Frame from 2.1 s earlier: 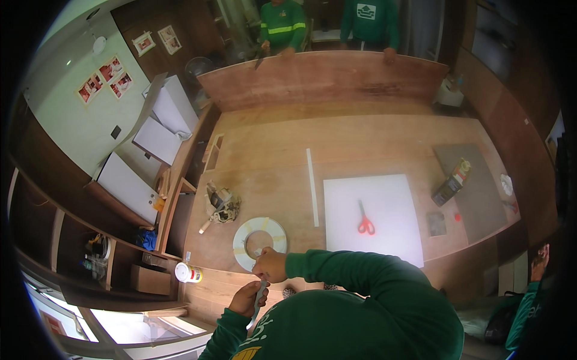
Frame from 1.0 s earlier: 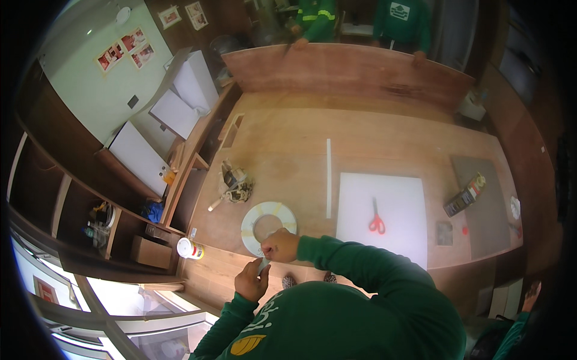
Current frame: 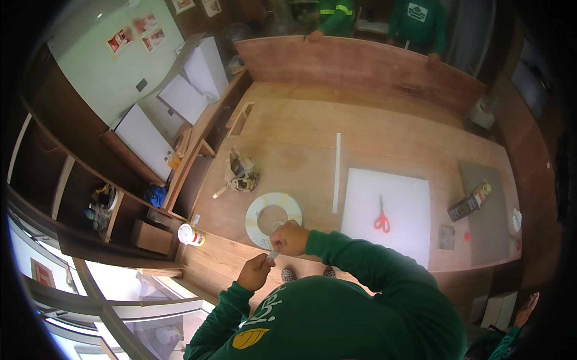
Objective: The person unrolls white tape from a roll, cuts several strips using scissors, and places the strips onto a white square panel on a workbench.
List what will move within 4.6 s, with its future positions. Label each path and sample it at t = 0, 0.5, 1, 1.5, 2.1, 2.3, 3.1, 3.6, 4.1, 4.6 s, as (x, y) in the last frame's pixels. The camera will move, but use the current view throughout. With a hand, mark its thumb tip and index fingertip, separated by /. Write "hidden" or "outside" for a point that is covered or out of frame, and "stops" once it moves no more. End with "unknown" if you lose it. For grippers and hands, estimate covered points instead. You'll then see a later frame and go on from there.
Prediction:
white edge tape strip: (272, 256) (274, 257) (280, 246) (274, 246) (253, 240) (253, 240) (292, 226) (303, 224) (297, 218) (296, 194)
left hand: (270, 261)/(271, 266) (272, 262)/(273, 267) (272, 261)/(272, 265) (269, 255)/(271, 262) (251, 236)/(254, 245) (250, 239)/(255, 248) (299, 233)/(301, 235) (308, 231)/(308, 221) (274, 206)/(273, 201) (299, 198)/(304, 191)
right hand: (277, 248)/(279, 247) (279, 250)/(282, 250) (298, 232)/(297, 226) (363, 242)/(367, 238) (377, 224)/(385, 224) (379, 221)/(385, 223) (319, 215)/(316, 220) (318, 224)/(315, 223) (326, 235)/(324, 242) (328, 219)/(327, 231)

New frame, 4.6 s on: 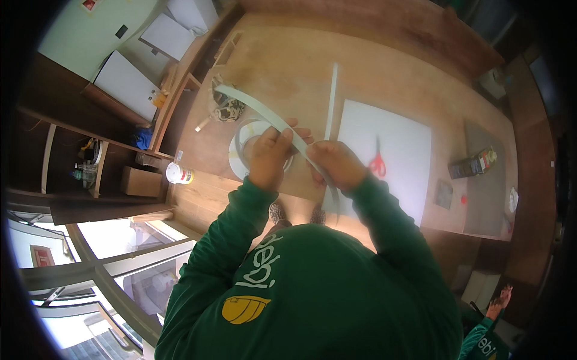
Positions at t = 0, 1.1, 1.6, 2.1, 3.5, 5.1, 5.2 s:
red-handled scissors: (378, 160) (378, 160) (378, 160) (378, 160) (378, 160) (372, 170) (365, 173)
white edge tape strip: (275, 121) (283, 133) (284, 135) (284, 135) (285, 184) (216, 182) (215, 182)
left hand: (278, 125)/(286, 118) (256, 114)/(267, 105) (254, 115)/(265, 107) (251, 115)/(266, 106) (239, 155)/(242, 152) (211, 195)/(209, 204) (211, 195)/(209, 204)
right hand: (313, 152)/(312, 166) (327, 169)/(331, 183) (326, 176)/(329, 186) (326, 179)/(326, 186) (364, 224)/(363, 228) (367, 171)/(370, 168) (362, 172)/(363, 171)

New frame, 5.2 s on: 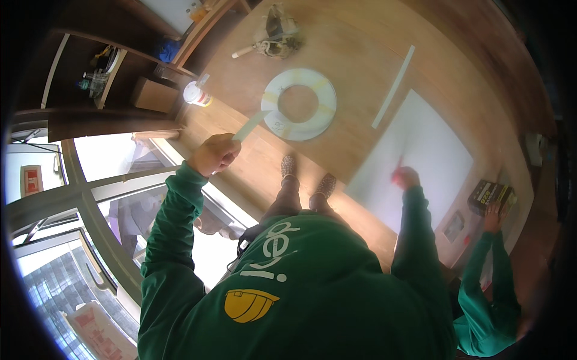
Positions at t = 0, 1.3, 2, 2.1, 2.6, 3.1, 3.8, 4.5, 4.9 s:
red-handled scissors: (398, 172) (252, 153) (258, 153) (259, 153) (267, 151) (343, 147) (350, 137) (360, 147) (361, 158)
white edge tape strip: (243, 131) (236, 142) (238, 140) (239, 139) (244, 140) (245, 133) (249, 144) (344, 148) (370, 170)
left hand: (234, 146)/(229, 156) (238, 149)/(233, 162) (240, 146)/(235, 159) (240, 146)/(236, 159) (246, 153)/(243, 161) (244, 145)/(241, 157) (246, 127)/(256, 137) (340, 110)/(350, 109) (371, 150)/(372, 142)
right hand: (396, 170)/(396, 168) (266, 172)/(270, 171) (268, 172)/(273, 170) (269, 171)/(273, 169) (275, 168)/(280, 166) (338, 153)/(345, 154) (340, 145)/(341, 145) (341, 168)/(340, 162) (368, 175)/(365, 178)

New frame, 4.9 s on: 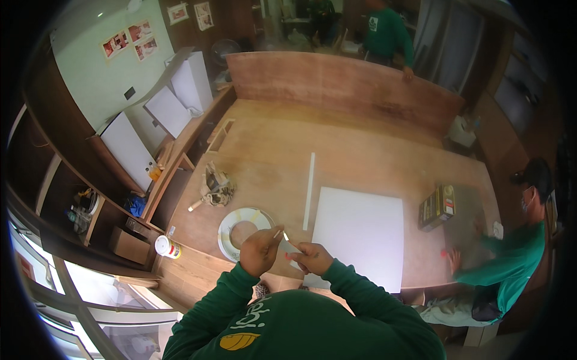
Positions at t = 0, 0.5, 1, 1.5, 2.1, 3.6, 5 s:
white edge tape strip: (290, 250) (315, 257) (342, 258) (345, 252) (302, 206) (296, 181) (296, 181)
white edge tape strip: hidden hidden hidden (237, 257) (244, 277) (299, 259) (296, 263)
left hand: (277, 235)/(279, 231) (279, 249)/(285, 262) (254, 277)/(253, 267) (246, 265)/(247, 263) (237, 285)/(235, 283) (295, 282)/(292, 279) (292, 287)/(290, 286)
right hand: (292, 254)/(294, 259) (323, 269)/(328, 273) (344, 271)/(347, 275) (341, 262)/(342, 267) (313, 210)/(305, 204) (337, 286)/(340, 283) (383, 292)/(403, 291)

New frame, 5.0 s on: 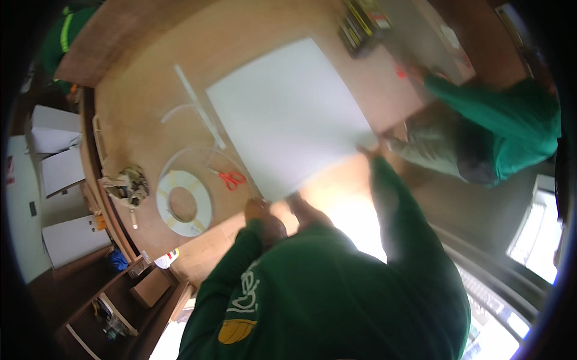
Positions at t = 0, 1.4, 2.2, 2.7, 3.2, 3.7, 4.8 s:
white edge tape strip: (250, 181) (175, 247) (129, 250) (107, 250) (107, 252) (101, 257) (94, 260)
left hand: (267, 204)/(264, 204) (160, 270)/(155, 265) (112, 258)/(112, 247) (106, 258)/(103, 242) (107, 256)/(101, 233) (102, 257)/(92, 248) (91, 254)/(87, 243)
right hand: (358, 148)/(379, 135) (207, 225)/(204, 221) (143, 248)/(142, 242) (116, 255)/(114, 249) (111, 261)/(107, 254) (105, 266)/(106, 260) (95, 271)/(105, 277)

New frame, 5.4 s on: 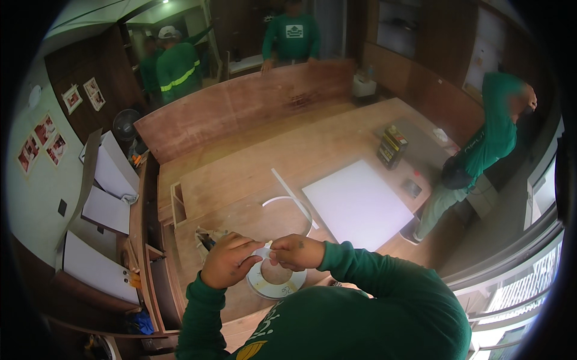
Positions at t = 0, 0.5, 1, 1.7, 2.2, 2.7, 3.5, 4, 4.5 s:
white edge tape strip: (262, 252) (263, 257) (265, 250) (269, 240) (269, 239) (270, 236) (270, 237) (272, 240) (281, 256)
left hand: (260, 260)/(262, 245) (260, 264)/(260, 252) (258, 252)/(257, 248) (263, 242)/(260, 236) (268, 240)/(263, 235) (266, 239)/(262, 235) (262, 239)/(261, 235) (265, 244)/(265, 239) (272, 254)/(284, 251)
right hand: (272, 255)/(277, 264) (273, 259)/(279, 269) (273, 255)/(277, 259) (276, 247)/(279, 249) (278, 248)/(275, 248) (274, 250)/(274, 250) (277, 246)/(279, 250) (280, 245)/(281, 251) (291, 255)/(295, 266)

